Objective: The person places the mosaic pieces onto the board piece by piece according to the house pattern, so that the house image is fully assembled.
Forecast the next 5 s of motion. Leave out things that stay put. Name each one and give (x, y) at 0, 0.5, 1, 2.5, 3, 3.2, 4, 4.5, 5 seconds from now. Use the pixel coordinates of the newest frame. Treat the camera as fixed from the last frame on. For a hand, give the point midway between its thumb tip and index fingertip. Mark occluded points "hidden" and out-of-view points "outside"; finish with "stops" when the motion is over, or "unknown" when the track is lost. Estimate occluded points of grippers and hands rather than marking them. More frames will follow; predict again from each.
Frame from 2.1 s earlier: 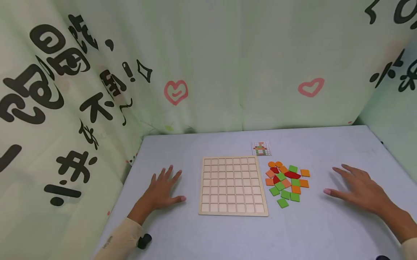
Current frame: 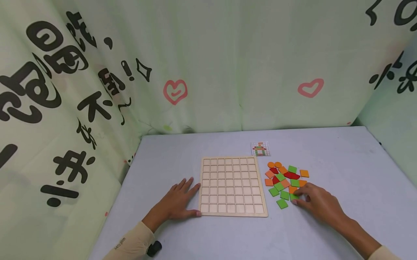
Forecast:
green square tile: (294, 197) (294, 198) (295, 198) (295, 199) (286, 200) (281, 201) (258, 201) (248, 200) (233, 201)
right hand: (297, 198) (297, 198) (296, 199) (296, 201) (288, 200) (283, 200) (261, 200) (254, 199) (239, 200)

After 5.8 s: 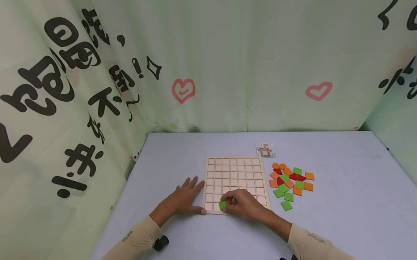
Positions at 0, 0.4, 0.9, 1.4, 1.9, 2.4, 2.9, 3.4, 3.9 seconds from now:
right hand: (228, 204) (225, 203) (223, 205) (222, 205) (222, 205) (233, 199) (267, 196) (288, 201) (289, 205)

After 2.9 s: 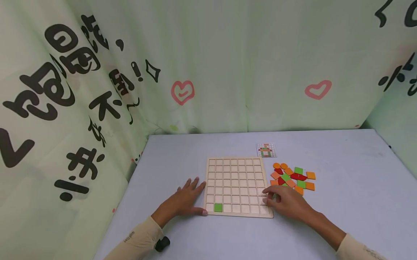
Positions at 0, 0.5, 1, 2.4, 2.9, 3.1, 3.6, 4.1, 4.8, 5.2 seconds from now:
green square tile: (287, 205) (287, 205) (288, 205) (285, 203) (277, 199) (272, 198) (257, 197) (249, 197) (235, 199) (229, 199)
right hand: (268, 196) (289, 201) (290, 204) (285, 203) (280, 199) (275, 197) (262, 196) (254, 196) (241, 198) (235, 199)

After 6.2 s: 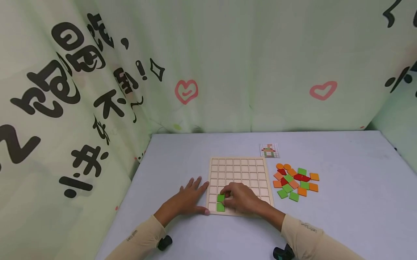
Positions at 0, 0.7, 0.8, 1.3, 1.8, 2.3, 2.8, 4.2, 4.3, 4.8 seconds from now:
right hand: (227, 197) (226, 196) (226, 196) (226, 195) (242, 192) (267, 188) (284, 191) stops

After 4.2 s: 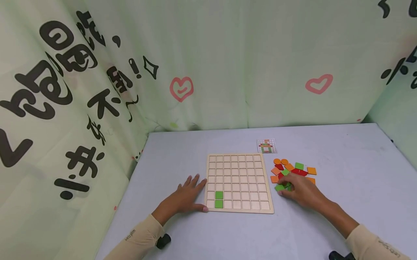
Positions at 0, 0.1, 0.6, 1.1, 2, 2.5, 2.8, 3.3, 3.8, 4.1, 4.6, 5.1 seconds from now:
green square tile: (280, 188) (280, 188) (279, 188) (275, 187) (268, 190) (262, 191) (255, 190) (243, 187) (232, 186) (225, 186) (219, 186) (219, 187)
right hand: (281, 188) (281, 188) (281, 188) (279, 186) (273, 189) (267, 189) (260, 189) (249, 186) (238, 185) (232, 185) (225, 185) (224, 186)

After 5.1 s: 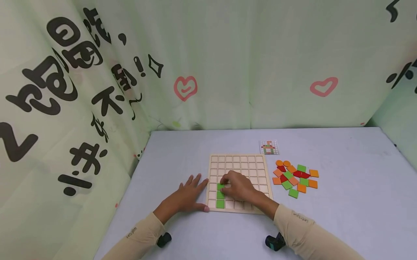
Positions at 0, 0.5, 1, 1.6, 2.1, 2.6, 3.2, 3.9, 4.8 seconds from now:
right hand: (226, 186) (226, 186) (225, 185) (243, 185) (272, 186) (295, 187) (304, 188) stops

